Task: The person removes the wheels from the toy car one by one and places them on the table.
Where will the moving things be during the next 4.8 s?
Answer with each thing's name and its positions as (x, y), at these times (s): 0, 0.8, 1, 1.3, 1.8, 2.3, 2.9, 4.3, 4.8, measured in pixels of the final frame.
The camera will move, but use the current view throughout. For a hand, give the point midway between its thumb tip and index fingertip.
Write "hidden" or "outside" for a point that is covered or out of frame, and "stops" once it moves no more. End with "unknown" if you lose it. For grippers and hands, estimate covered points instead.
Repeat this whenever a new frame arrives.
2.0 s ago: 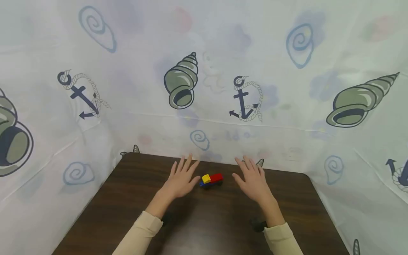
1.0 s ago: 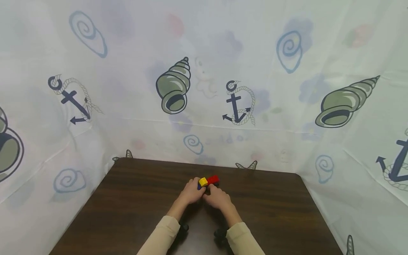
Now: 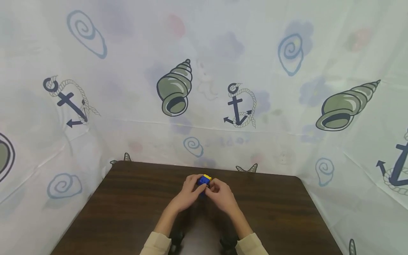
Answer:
blue and red toy car: (204, 183) (203, 199) (201, 199) (200, 201) (203, 204) (201, 205) (203, 204) (200, 193) (199, 191)
black toy wheel: hidden hidden hidden hidden hidden (206, 195) (209, 193) (235, 184) (236, 187)
yellow and blue toy cab block: (207, 178) hidden hidden hidden hidden hidden hidden (192, 183) (192, 182)
left hand: (199, 180) (200, 185) (200, 185) (199, 186) (202, 190) (201, 189) (202, 187) (193, 185) (193, 184)
right hand: (201, 188) (202, 196) (201, 196) (201, 197) (203, 200) (204, 197) (207, 194) (232, 181) (232, 184)

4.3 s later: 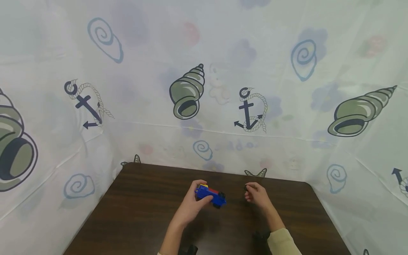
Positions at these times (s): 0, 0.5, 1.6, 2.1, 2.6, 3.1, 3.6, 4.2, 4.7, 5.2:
blue and red toy car: (211, 196) (210, 194) (212, 192) (212, 192) (213, 196) (214, 197) (214, 198) (213, 203) (214, 206) (207, 201)
black toy wheel: (222, 196) (222, 193) (223, 192) (224, 194) hidden hidden hidden hidden hidden (212, 209)
black toy wheel: hidden hidden hidden hidden hidden hidden hidden hidden (211, 194) (202, 190)
yellow and blue toy cab block: (203, 186) (203, 184) (204, 184) (205, 181) (207, 183) hidden hidden hidden hidden (215, 193)
left hand: (204, 188) (204, 186) (205, 184) (204, 183) (207, 186) (208, 188) (208, 190) (212, 195) (214, 199) (206, 192)
right hand: (241, 185) (241, 188) (249, 184) (236, 183) (218, 199) (216, 206) (215, 207) (209, 213) (211, 216) (207, 208)

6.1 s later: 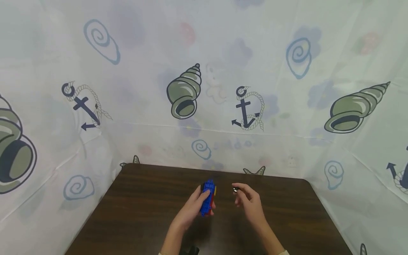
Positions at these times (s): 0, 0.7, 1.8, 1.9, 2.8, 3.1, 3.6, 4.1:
blue and red toy car: (208, 198) (208, 200) (210, 201) (209, 200) (210, 189) (207, 187) (215, 195) (221, 197)
black toy wheel: (235, 190) (256, 184) (257, 187) stops
black toy wheel: (203, 186) (202, 188) (205, 189) (204, 189) (213, 183) (212, 181) (225, 191) (230, 195)
black toy wheel: hidden hidden hidden hidden (200, 198) (199, 197) (208, 203) (216, 205)
yellow and blue toy cab block: (214, 191) (215, 192) (218, 192) (217, 191) (209, 180) (206, 178) (218, 188) (223, 188)
left hand: (205, 188) (204, 188) (207, 189) (206, 189) (205, 186) (203, 185) (210, 194) (217, 195)
right hand: (229, 187) (249, 180) (251, 185) (251, 185) (252, 184) (238, 182) (216, 190) (221, 194)

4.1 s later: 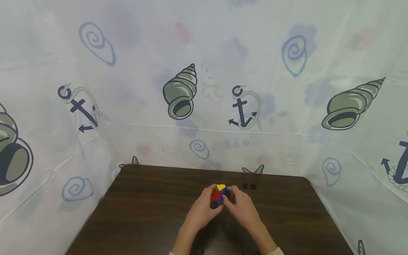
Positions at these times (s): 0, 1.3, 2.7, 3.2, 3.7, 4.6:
yellow and blue toy cab block: (221, 188) (217, 191) (218, 194) (217, 194) (214, 193) (219, 197)
right hand: (219, 193) (220, 199) (217, 202) (215, 200) (216, 199) (212, 198)

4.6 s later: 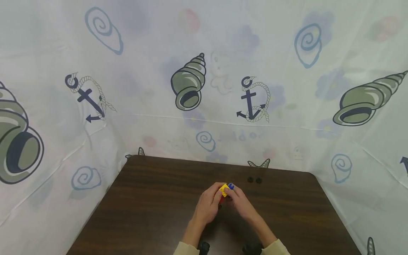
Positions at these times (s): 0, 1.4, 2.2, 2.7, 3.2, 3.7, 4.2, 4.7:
blue and red toy car: (224, 194) (225, 194) (224, 195) (224, 193) (219, 191) (219, 191) (219, 192) (217, 199)
yellow and blue toy cab block: (224, 189) (226, 189) (225, 191) (223, 191) (217, 188) stops

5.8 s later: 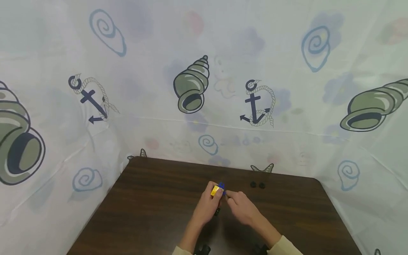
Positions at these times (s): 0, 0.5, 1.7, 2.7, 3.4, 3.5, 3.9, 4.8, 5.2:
blue and red toy car: (218, 194) (218, 194) (221, 211) (220, 194) (222, 197) (224, 199) (224, 200) (229, 202) (224, 203)
black toy wheel: (227, 196) hidden (271, 187) stops
black toy wheel: (217, 211) (224, 201) (225, 219) (227, 200) (228, 208) hidden hidden hidden hidden
yellow and blue toy cab block: (216, 191) (217, 188) (226, 196) (222, 185) (221, 193) (223, 196) (226, 196) (197, 206) (197, 206)
left hand: (217, 189) (215, 183) (224, 197) (218, 186) (222, 191) (224, 195) (225, 200) (227, 201) (223, 201)
right hand: (224, 200) (235, 185) (267, 184) (230, 196) (219, 208) (217, 210) (216, 214) (221, 213) (231, 210)

